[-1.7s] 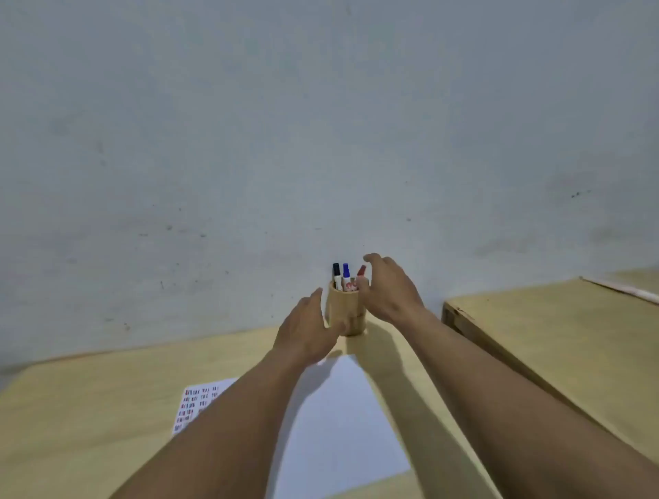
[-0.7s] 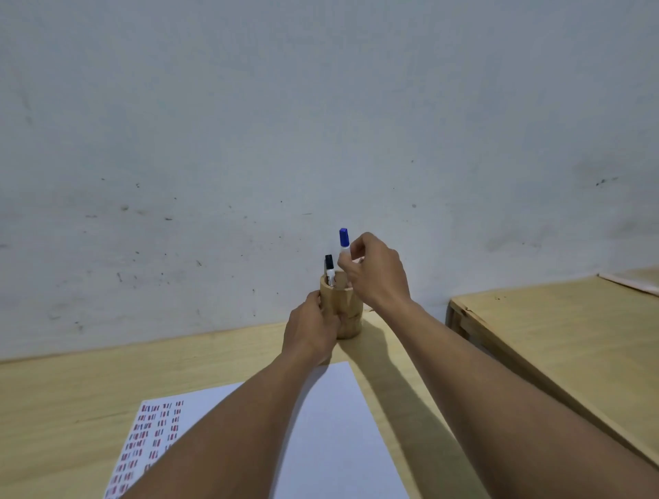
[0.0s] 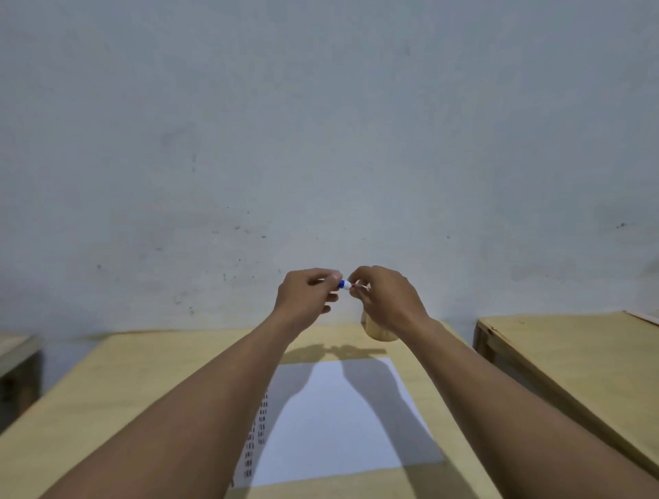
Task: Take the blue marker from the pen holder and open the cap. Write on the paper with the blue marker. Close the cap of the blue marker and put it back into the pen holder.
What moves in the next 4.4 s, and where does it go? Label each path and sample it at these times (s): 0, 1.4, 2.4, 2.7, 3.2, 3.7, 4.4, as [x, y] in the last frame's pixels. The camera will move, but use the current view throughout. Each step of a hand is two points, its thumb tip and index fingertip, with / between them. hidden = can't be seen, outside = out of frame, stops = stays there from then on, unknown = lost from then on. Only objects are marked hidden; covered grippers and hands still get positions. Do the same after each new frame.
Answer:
blue marker: [354, 286] [301, 351] [291, 403] [291, 404] [309, 385] [307, 366] [338, 345]
blue marker cap: [341, 284] hidden [211, 393] [211, 393] [211, 393] [228, 377] [290, 346]
left hand: [335, 276]/[340, 278] [203, 382]/[206, 381] [211, 429]/[198, 400] [211, 430]/[198, 401] [210, 391]/[200, 364] [216, 371]/[226, 370] [281, 340]/[289, 339]
right hand: [355, 284]/[349, 281] [269, 365]/[268, 371] [266, 421]/[273, 439] [267, 422]/[275, 443] [276, 399]/[285, 410] [281, 372]/[278, 381] [312, 338]/[308, 349]

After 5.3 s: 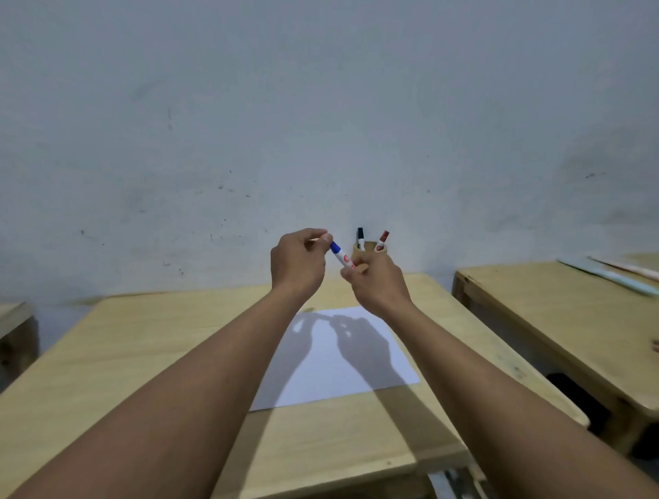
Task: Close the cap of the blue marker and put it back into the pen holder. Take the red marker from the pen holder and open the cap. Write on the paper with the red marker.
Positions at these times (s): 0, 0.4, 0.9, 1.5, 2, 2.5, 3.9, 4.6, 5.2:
blue marker: [348, 262] [382, 233] [371, 239] stops
blue marker cap: [335, 248] [385, 202] [371, 228] [367, 232] stops
red marker: [380, 246] [380, 245] [380, 244] [380, 243] [380, 216] [332, 228] [299, 287] [290, 337] [287, 342]
red marker cap: [384, 236] [384, 235] [384, 234] [384, 233] [379, 191] [325, 224] [217, 315] [218, 348] [218, 348]
left hand: [323, 232]/[330, 235] [364, 262]/[350, 253] [375, 251]/[365, 265] [377, 270]/[359, 259] [350, 242]/[338, 238] [324, 217]/[324, 222] [214, 307]/[215, 302] [202, 357]/[200, 347] [209, 375]/[203, 352]
right hand: [346, 266]/[348, 270] [381, 224]/[381, 234] [369, 242]/[376, 249] [376, 242]/[382, 240] [380, 198]/[380, 195] [332, 228]/[329, 232] [270, 294]/[263, 300] [267, 351]/[274, 358] [264, 357]/[272, 369]

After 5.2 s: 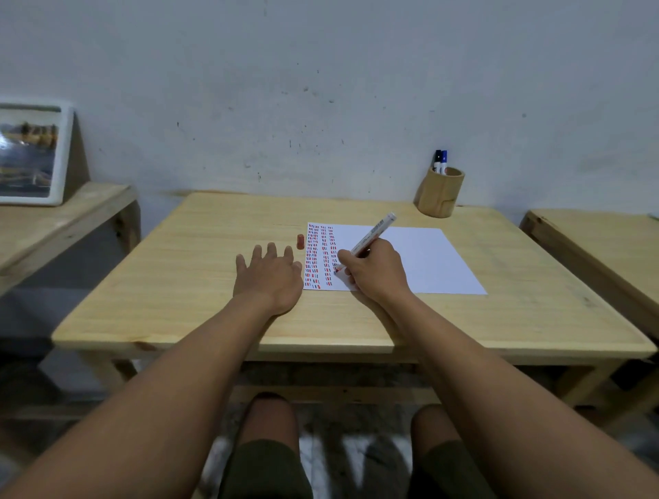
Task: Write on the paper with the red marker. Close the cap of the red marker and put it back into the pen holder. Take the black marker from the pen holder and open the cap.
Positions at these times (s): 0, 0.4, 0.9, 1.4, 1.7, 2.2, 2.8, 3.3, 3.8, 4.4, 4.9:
red marker: [368, 241] [367, 241] [381, 223] [388, 200] [408, 177] [420, 182] [435, 160] [479, 134] [466, 149] hidden hidden
red marker cap: [301, 242] [301, 242] [312, 225] [325, 205] [353, 184] [376, 180] [416, 147] [482, 105] [467, 135] hidden hidden
left hand: [294, 261]/[286, 244] [294, 261]/[286, 246] [307, 234]/[303, 221] [320, 199]/[327, 203] [347, 179]/[350, 179] [373, 178]/[375, 179] [417, 132]/[419, 139] [432, 165]/[422, 157] [448, 195]/[431, 179] [428, 200]/[428, 182] [425, 201]/[429, 182]
right hand: [344, 253]/[349, 264] [343, 254]/[348, 263] [352, 230]/[356, 234] [368, 200]/[362, 209] [387, 178]/[384, 184] [395, 178]/[390, 184] [424, 171]/[422, 172] [469, 129]/[464, 139] [456, 155]/[462, 169] [445, 156]/[441, 154] [441, 165]/[445, 150]

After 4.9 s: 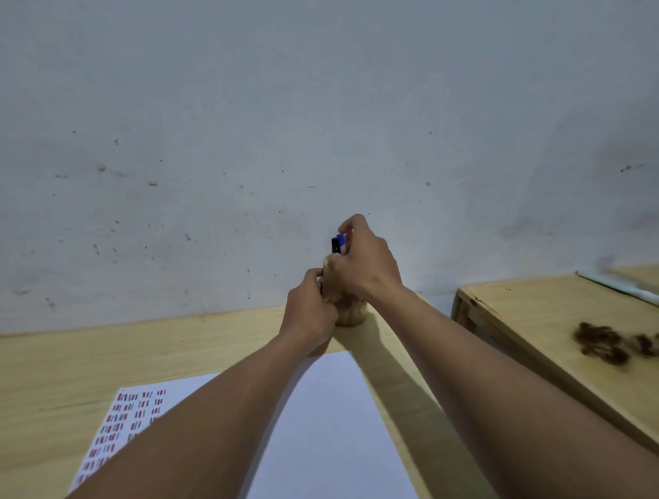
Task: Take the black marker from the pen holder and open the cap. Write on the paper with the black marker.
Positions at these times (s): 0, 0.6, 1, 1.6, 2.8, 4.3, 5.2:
black marker: [336, 256] [341, 225] [299, 215] [259, 238] [146, 389] [189, 468] [207, 421]
black marker cap: [336, 245] [346, 184] [277, 198] hidden [30, 461] [21, 496] [40, 469]
left hand: [327, 307]/[328, 276] [335, 279]/[304, 249] [244, 231]/[255, 198] [168, 225]/[179, 223] [37, 472]/[57, 437] outside [36, 472]/[58, 443]
right hand: [337, 257]/[340, 235] [343, 199]/[341, 196] [315, 224]/[307, 244] [207, 209]/[196, 250] [85, 403]/[70, 420] outside [157, 439]/[146, 454]

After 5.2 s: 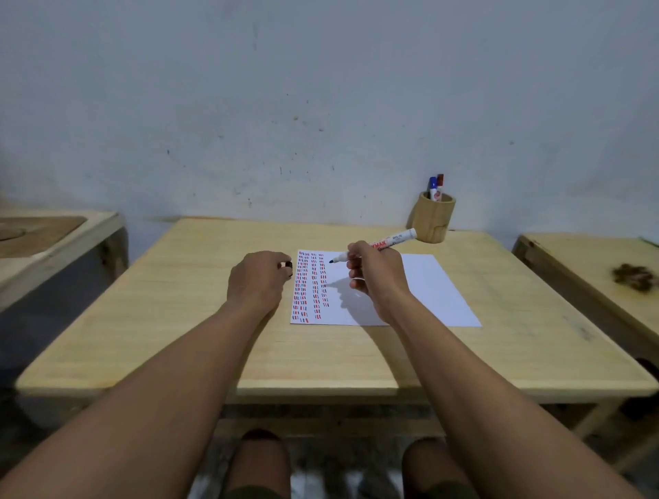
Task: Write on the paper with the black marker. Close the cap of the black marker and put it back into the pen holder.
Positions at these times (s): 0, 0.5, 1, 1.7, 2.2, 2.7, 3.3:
black marker: [376, 246] [381, 227] [403, 210] [412, 199] [459, 177] [454, 175] [452, 186]
black marker cap: [286, 264] [320, 226] [356, 211] [397, 186] [458, 145] [467, 151] hidden
left hand: [286, 264]/[288, 258] [313, 220]/[316, 217] [349, 207]/[353, 207] [392, 172]/[395, 174] [413, 189]/[407, 180] [444, 220]/[425, 208] [432, 215]/[421, 202]
right hand: [351, 251]/[347, 256] [354, 225]/[353, 230] [374, 202]/[374, 211] [414, 206]/[405, 203] [456, 172]/[454, 186] [461, 163]/[459, 164] [447, 183]/[450, 183]

